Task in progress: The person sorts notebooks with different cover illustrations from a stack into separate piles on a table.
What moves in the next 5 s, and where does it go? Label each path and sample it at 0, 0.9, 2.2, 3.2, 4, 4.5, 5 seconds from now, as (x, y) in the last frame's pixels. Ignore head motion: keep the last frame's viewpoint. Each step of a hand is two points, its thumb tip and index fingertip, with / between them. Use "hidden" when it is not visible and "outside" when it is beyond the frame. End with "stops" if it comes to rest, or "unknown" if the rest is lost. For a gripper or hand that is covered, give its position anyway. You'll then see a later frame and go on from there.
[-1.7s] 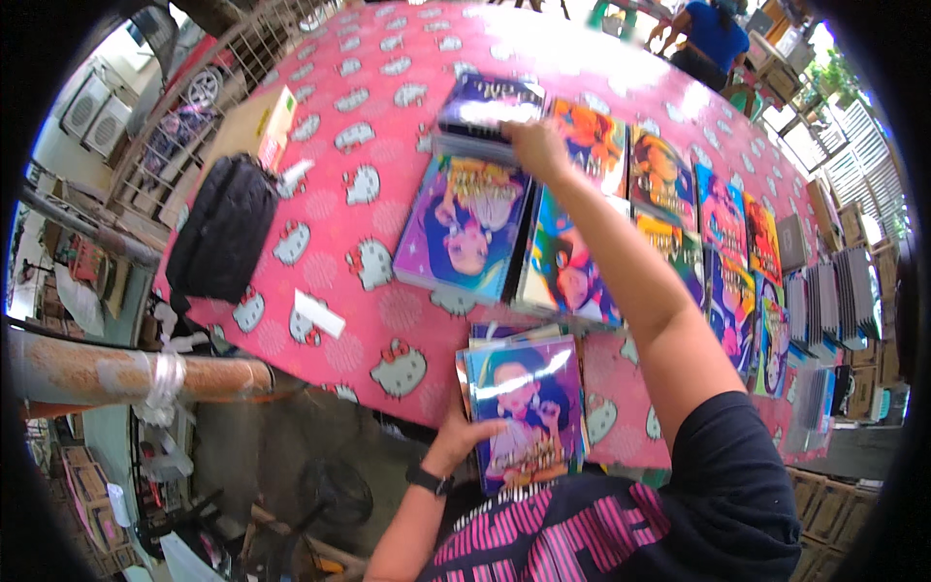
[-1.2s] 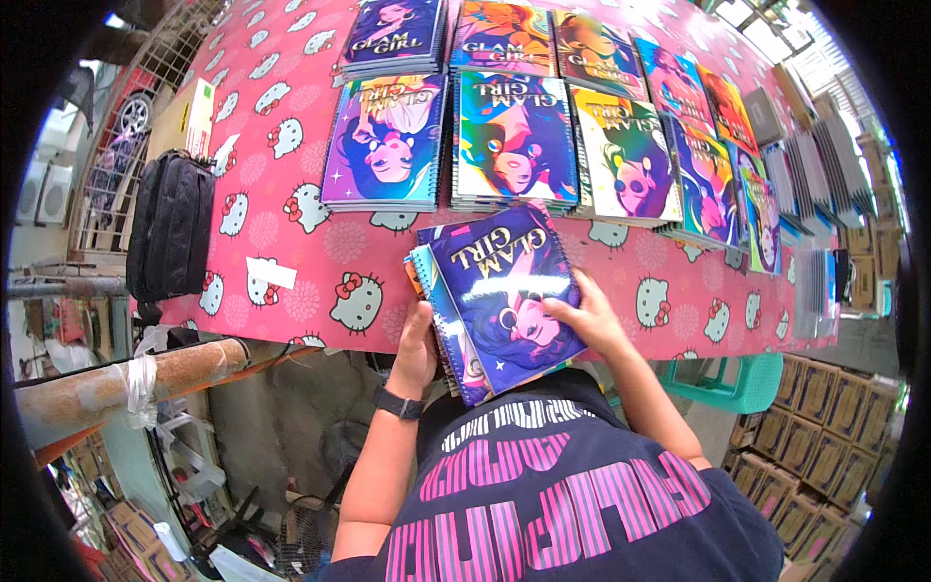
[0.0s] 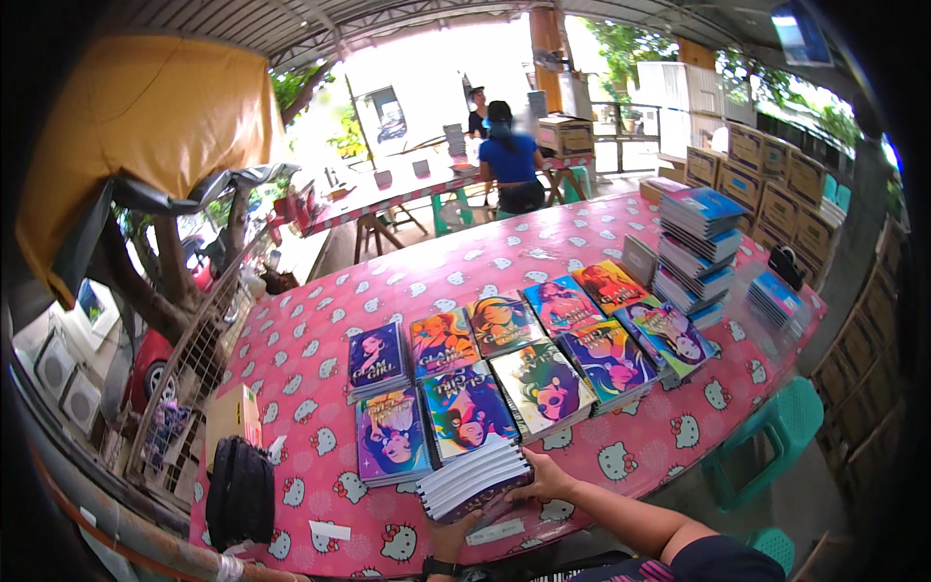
stack of spiral notebooks: (476, 483) (746, 384) (734, 354) stops
stack of spiral notebooks: hidden hidden (652, 442) (577, 499) (548, 526) (550, 521) (530, 525)
red and yellow notebook: (610, 285) (610, 285) (610, 285) (568, 505) hidden hidden hidden
purple and yellow notebook: (607, 359) (607, 359) (607, 359) (605, 359) (551, 524) hidden hidden
blue and pink notebook: (563, 304) (563, 304) (563, 304) (563, 304) (554, 311) (561, 480) (532, 524)
cream and green notebook: (541, 384) (541, 384) (541, 384) (541, 384) (541, 384) (541, 384) (532, 439)
left hand: (477, 511)/(446, 494) (728, 402)/(740, 395) (628, 454)/(622, 432) (551, 495)/(548, 488) (517, 524)/(511, 521) (496, 510)/(510, 505) (480, 509)/(491, 505)
right hand: (506, 497)/(506, 455) (763, 370)/(750, 360) (629, 328)/(621, 309) (614, 397)/(605, 378) (544, 342)/(546, 329) (576, 488)/(559, 470) (551, 478)/(542, 464)

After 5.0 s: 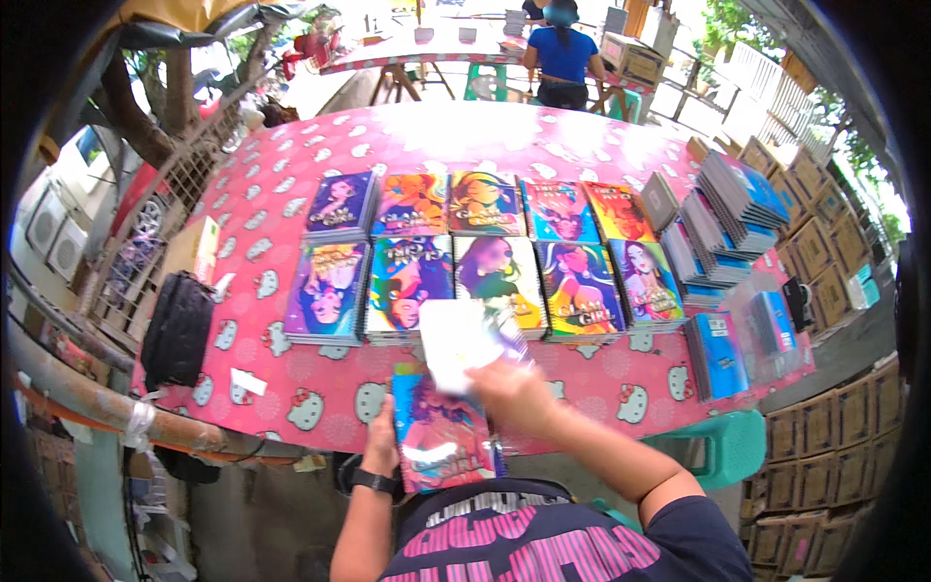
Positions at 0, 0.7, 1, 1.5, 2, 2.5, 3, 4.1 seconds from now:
stack of spiral notebooks: (444, 432) (429, 421) (426, 424) (425, 416) (407, 422) (398, 423) (384, 422) (349, 424)
cream and green notebook: (474, 343) (437, 425) (439, 432) hidden hidden hidden hidden hidden
brown and orange notebook: (486, 202) (495, 205) (421, 328) (434, 413) hidden hidden hidden hidden
teal and dark blue notebook: (410, 284) (410, 284) (410, 284) (424, 280) (415, 425) (406, 424) (394, 426) hidden
orange Glam Girl notebook: (412, 204) (412, 204) (412, 204) (412, 204) (412, 204) (412, 204) (376, 240) hidden
violet Glam Girl notebook: (327, 288) (327, 288) (327, 288) (327, 288) (327, 288) (327, 288) (327, 288) (366, 433)
left hand: (400, 397)/(414, 395) (406, 408)/(406, 397) (376, 390)/(402, 393) (396, 399)/(407, 391) (396, 427)/(392, 403) (358, 409)/(368, 406) (333, 404)/(363, 402) (339, 424)/(340, 411)
right hand: (479, 394)/(474, 375) (487, 225)/(490, 221) (450, 370)/(441, 364) (416, 333)/(405, 309) (409, 237)/(414, 209) (422, 226)/(425, 201) (404, 269)/(399, 263) (363, 225)/(357, 213)

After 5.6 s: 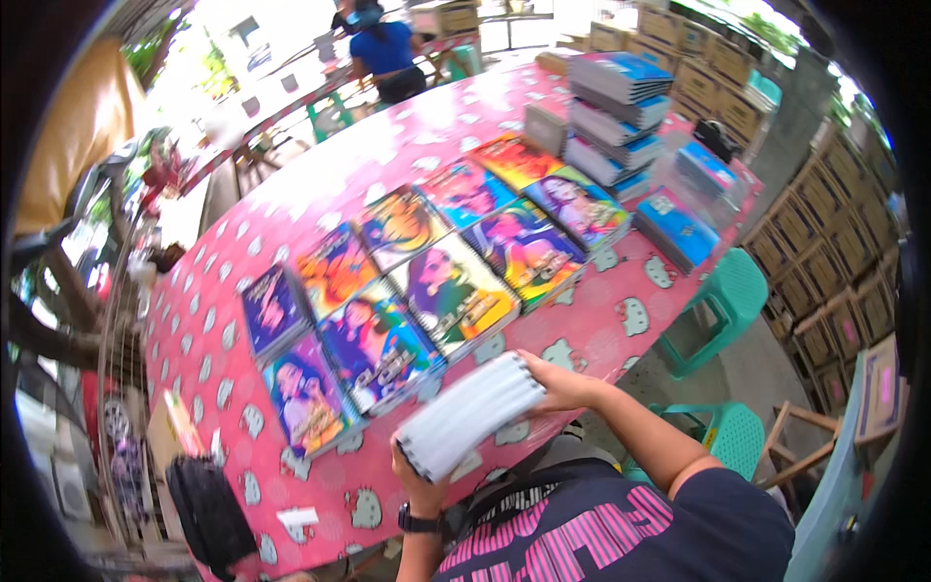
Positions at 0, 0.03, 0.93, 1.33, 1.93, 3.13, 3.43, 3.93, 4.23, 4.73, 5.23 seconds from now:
stack of spiral notebooks: (470, 416) (493, 419) (683, 228) (691, 224) stops
stack of spiral notebooks: hidden hidden hidden (591, 206) (567, 286) (523, 408) (511, 418) (487, 429) (494, 440) (479, 451) (465, 449)
purple and yellow notebook: (524, 252) (524, 252) (524, 252) (524, 252) (524, 252) (533, 396) (508, 417) (483, 431) hidden hidden hidden
blue and pink notebook: (465, 192) (465, 192) (465, 192) (465, 192) (465, 192) (465, 192) (477, 186) (471, 182) (506, 445) hidden hidden
cream and green notebook: (452, 294) (452, 294) (452, 294) (452, 294) (452, 294) (452, 294) (452, 294) (452, 294) (452, 294) (474, 462) (454, 447)
left hand: (458, 442)/(432, 424) (466, 443)/(438, 422) (654, 221)/(639, 219) (624, 275)/(615, 275) (555, 305)/(541, 291) (485, 413)/(500, 403) (487, 432)/(478, 422) (449, 445)/(450, 436) (460, 440)/(458, 436) (436, 455)/(449, 446) (427, 467)/(431, 459)
right hand: (518, 412)/(503, 359) (538, 404)/(520, 358) (700, 241)/(728, 241) (609, 241)/(597, 206) (533, 187)/(532, 162) (566, 443)/(545, 433) (485, 226)/(481, 194) (497, 186)/(494, 190) (482, 392)/(465, 358) (511, 456)/(491, 446) (424, 234)/(421, 231)

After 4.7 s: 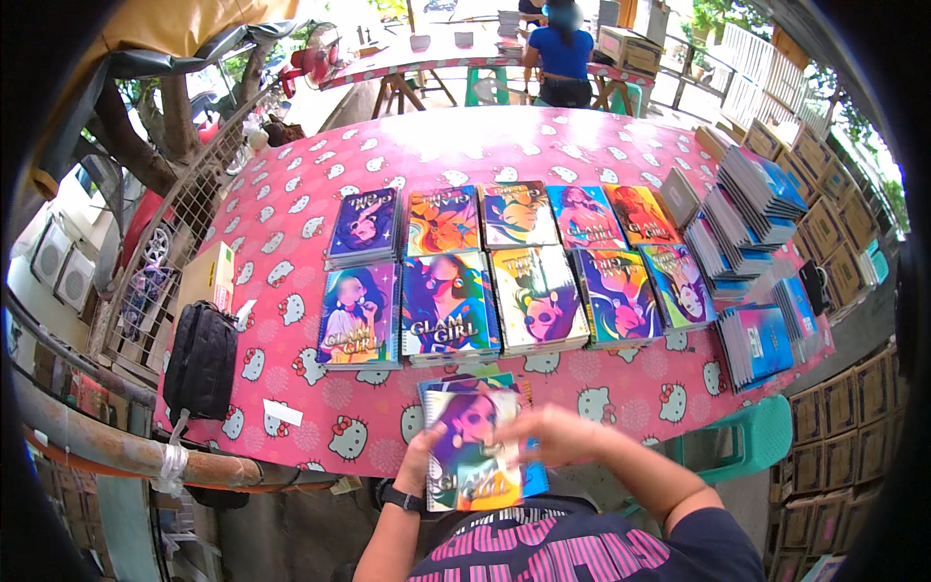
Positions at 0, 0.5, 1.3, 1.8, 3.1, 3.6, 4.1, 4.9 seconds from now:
stack of spiral notebooks: (480, 444) (467, 436) (471, 432) (470, 435) (461, 436) stops
cream and green notebook: (474, 450) (460, 429) (464, 427) hidden hidden hidden hidden hidden
brown and orange notebook: (518, 214) (524, 214) (527, 211) (461, 432) hidden hidden hidden hidden
teal and dark blue notebook: (447, 303) (447, 303) (447, 303) (447, 303) (450, 441) hidden hidden hidden
orange Glam Girl notebook: (442, 220) (442, 220) (442, 220) (442, 220) (438, 247) (457, 443) (474, 461) hidden
violet Glam Girl notebook: (359, 313) (359, 313) (359, 313) (359, 313) (359, 313) (361, 310) (399, 389) (455, 445)
navy Glam Girl notebook: (364, 223) (364, 223) (364, 223) (364, 223) (364, 223) (364, 223) (364, 223) (414, 355)
left hand: (441, 428)/(455, 426) (424, 434)/(431, 429) (428, 430)/(432, 422) (438, 432)/(439, 427) (415, 434)/(429, 428) (424, 442)/(427, 431) (381, 435)/(422, 421) (402, 437)/(422, 429)
right hand: (510, 462)/(498, 444) (533, 233)/(530, 229) (552, 221)/(548, 220) (495, 440)/(485, 410) (466, 275)/(467, 280) (381, 349)/(371, 338) (454, 411)/(439, 406) (481, 385)/(461, 371)

